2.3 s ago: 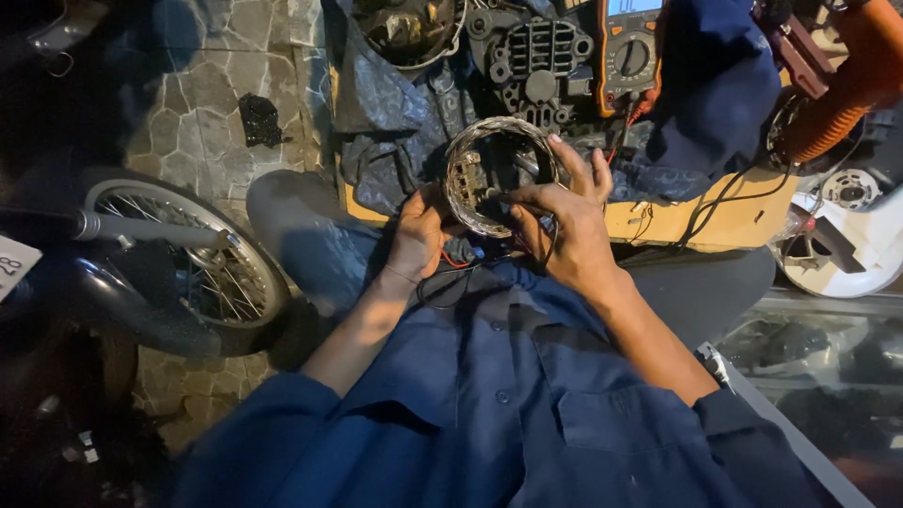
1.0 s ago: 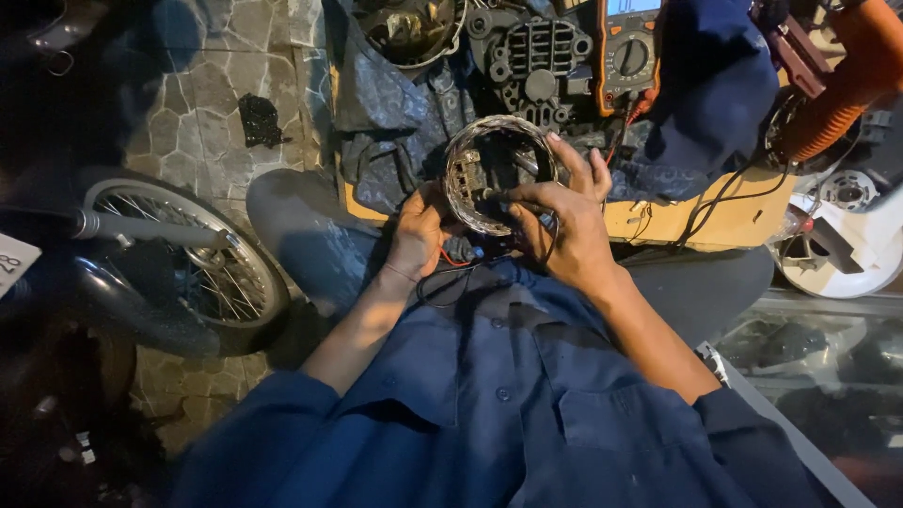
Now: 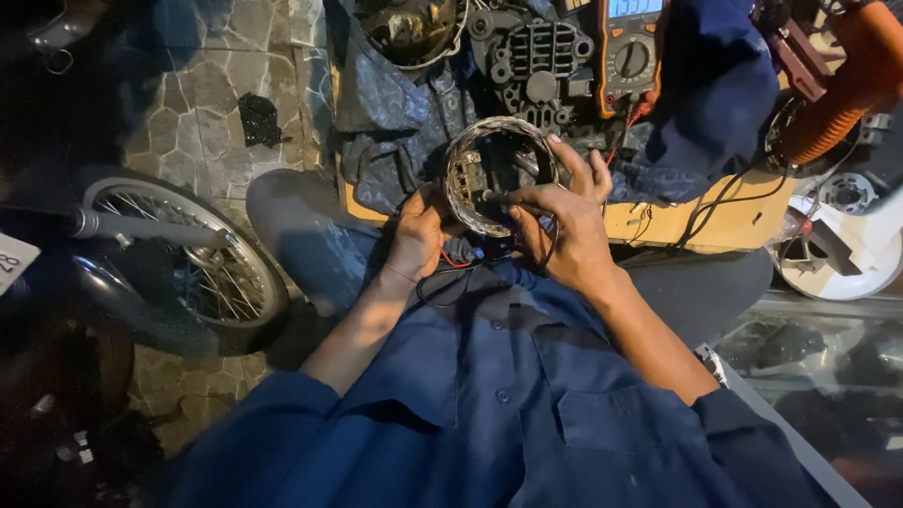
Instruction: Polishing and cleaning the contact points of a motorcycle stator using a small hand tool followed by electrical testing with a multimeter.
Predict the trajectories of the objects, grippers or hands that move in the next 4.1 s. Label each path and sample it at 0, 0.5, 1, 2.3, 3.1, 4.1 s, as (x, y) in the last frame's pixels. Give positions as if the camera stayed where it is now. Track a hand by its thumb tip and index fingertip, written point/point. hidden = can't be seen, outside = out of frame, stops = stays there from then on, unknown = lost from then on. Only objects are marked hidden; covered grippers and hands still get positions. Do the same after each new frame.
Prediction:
ring-shaped stator with rectifier: (502, 176) (502, 175) (503, 177) (500, 177) (500, 177) (478, 169)
black multimeter probe: (504, 198) (503, 196) (503, 196) (502, 197) (502, 197) (532, 187)
left hand: (452, 195)/(453, 190) (452, 192)/(453, 191) (452, 195)/(453, 190) (451, 194)/(454, 188) (451, 192)/(455, 187) (420, 209)/(423, 205)
right hand: (512, 202)/(510, 201) (511, 203)/(512, 198) (510, 204)/(512, 201) (512, 203)/(516, 202) (510, 204)/(512, 200) (542, 203)/(542, 192)

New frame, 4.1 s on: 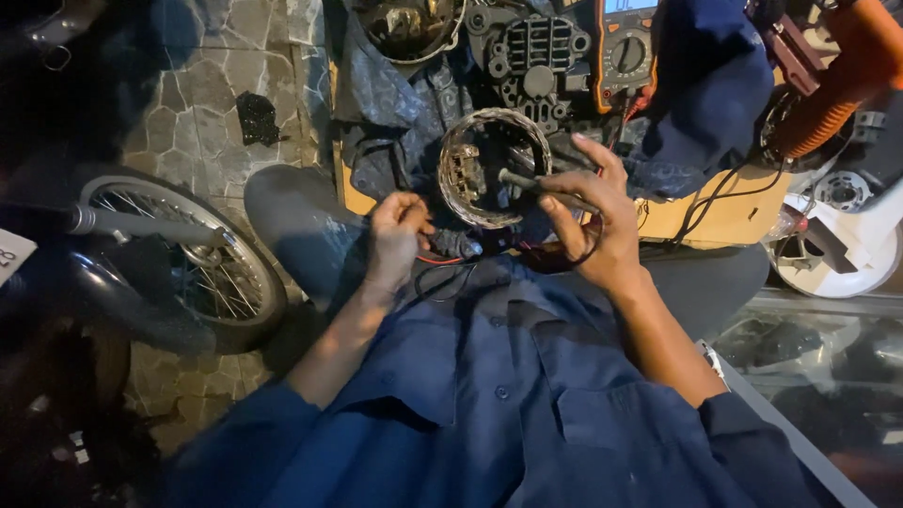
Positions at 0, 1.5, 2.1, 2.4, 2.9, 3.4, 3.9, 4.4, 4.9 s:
ring-shaped stator with rectifier: (494, 167) (494, 167) (494, 167) (494, 167) (474, 167) (498, 213) (511, 213) (529, 215) (535, 209)
black multimeter probe: (531, 183) (441, 249) (338, 221) (370, 213) hidden hidden hidden hidden hidden
red multimeter probe: hidden hidden (628, 155) (588, 163) (541, 174) hidden hidden hidden hidden
left hand: (418, 207)/(421, 203) (439, 256)/(440, 257) (354, 220)/(346, 194) (381, 211)/(373, 180) (425, 200)/(423, 191) (425, 201)/(442, 205) (448, 226)/(451, 229) (467, 227)/(469, 221) (469, 224)/(468, 216)
right hand: (541, 200)/(540, 189) (474, 259)/(452, 258) (614, 194)/(620, 187) (738, 134)/(742, 120) (507, 173)/(545, 151) (541, 212)/(564, 195) (558, 210)/(582, 194) (574, 214)/(590, 180) (573, 212)/(591, 189)

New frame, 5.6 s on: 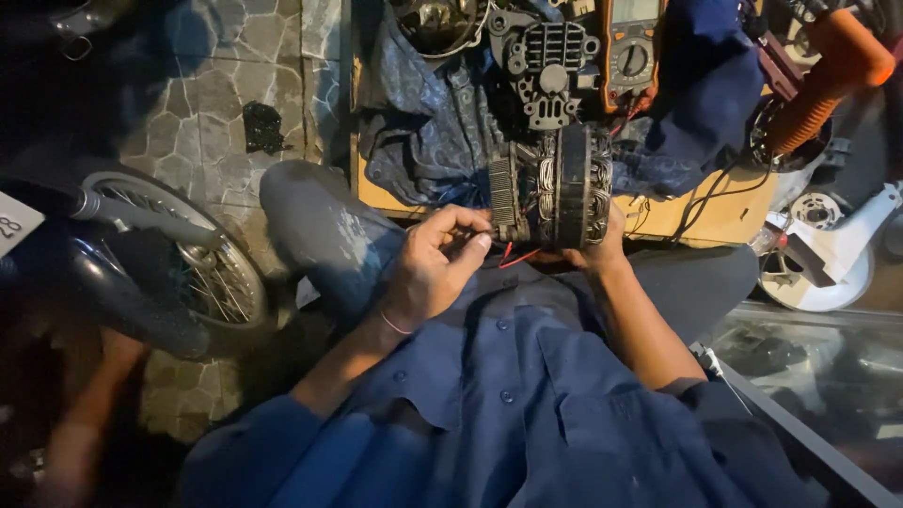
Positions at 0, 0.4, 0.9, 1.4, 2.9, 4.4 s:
ring-shaped stator with rectifier: (553, 189) (548, 189) (549, 191) (512, 189) (511, 185) (520, 158)
left hand: (490, 243)/(490, 234) (485, 231)/(484, 227) (467, 214)/(468, 215) (468, 192)/(468, 195) (461, 186)/(459, 192) (465, 187)/(469, 183)
right hand: (597, 188)/(576, 182) (585, 203)/(580, 178) (578, 196)/(603, 175) (551, 197)/(576, 177) (547, 189)/(574, 171) (553, 143)/(576, 135)

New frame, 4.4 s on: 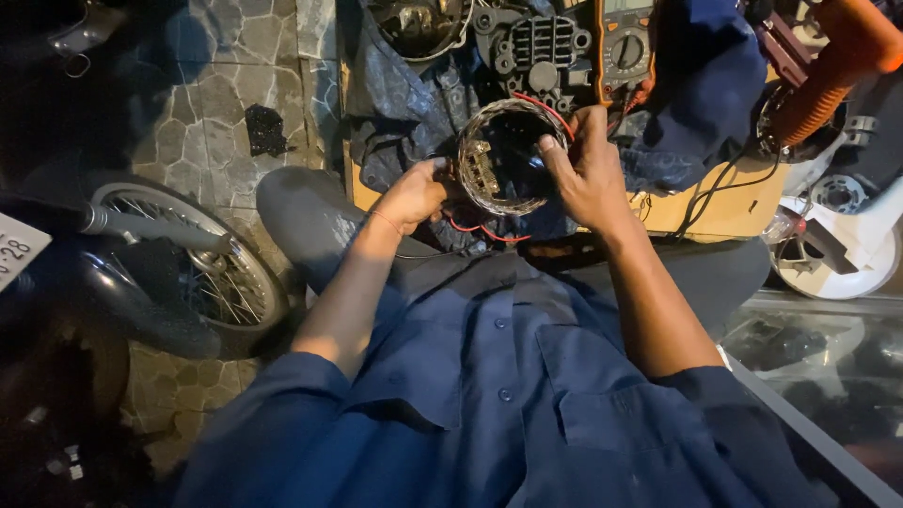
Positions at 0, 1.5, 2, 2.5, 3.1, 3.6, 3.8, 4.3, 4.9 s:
right hand: (545, 140)/(569, 131) (636, 79)/(655, 21) (629, 50)/(656, 19) (628, 55)/(651, 24) (526, 187)/(523, 179) (502, 166)/(507, 167) (494, 153)/(503, 161) (501, 163)/(509, 163) (494, 166)/(498, 166)

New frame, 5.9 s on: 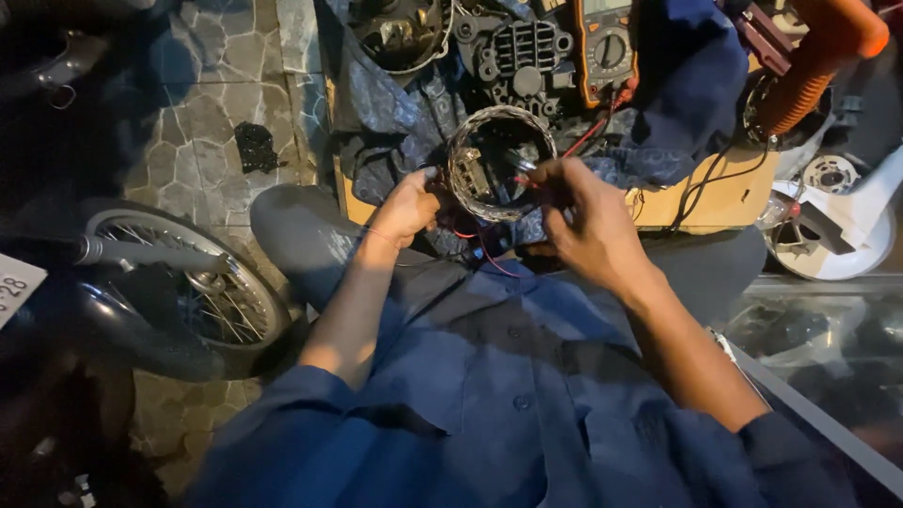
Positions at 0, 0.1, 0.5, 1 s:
red multimeter probe: (521, 179) (515, 197) (519, 195) (525, 174)
right hand: (551, 211)/(534, 181) (557, 230)/(535, 205) (544, 215)/(555, 210) (573, 196)/(543, 169)

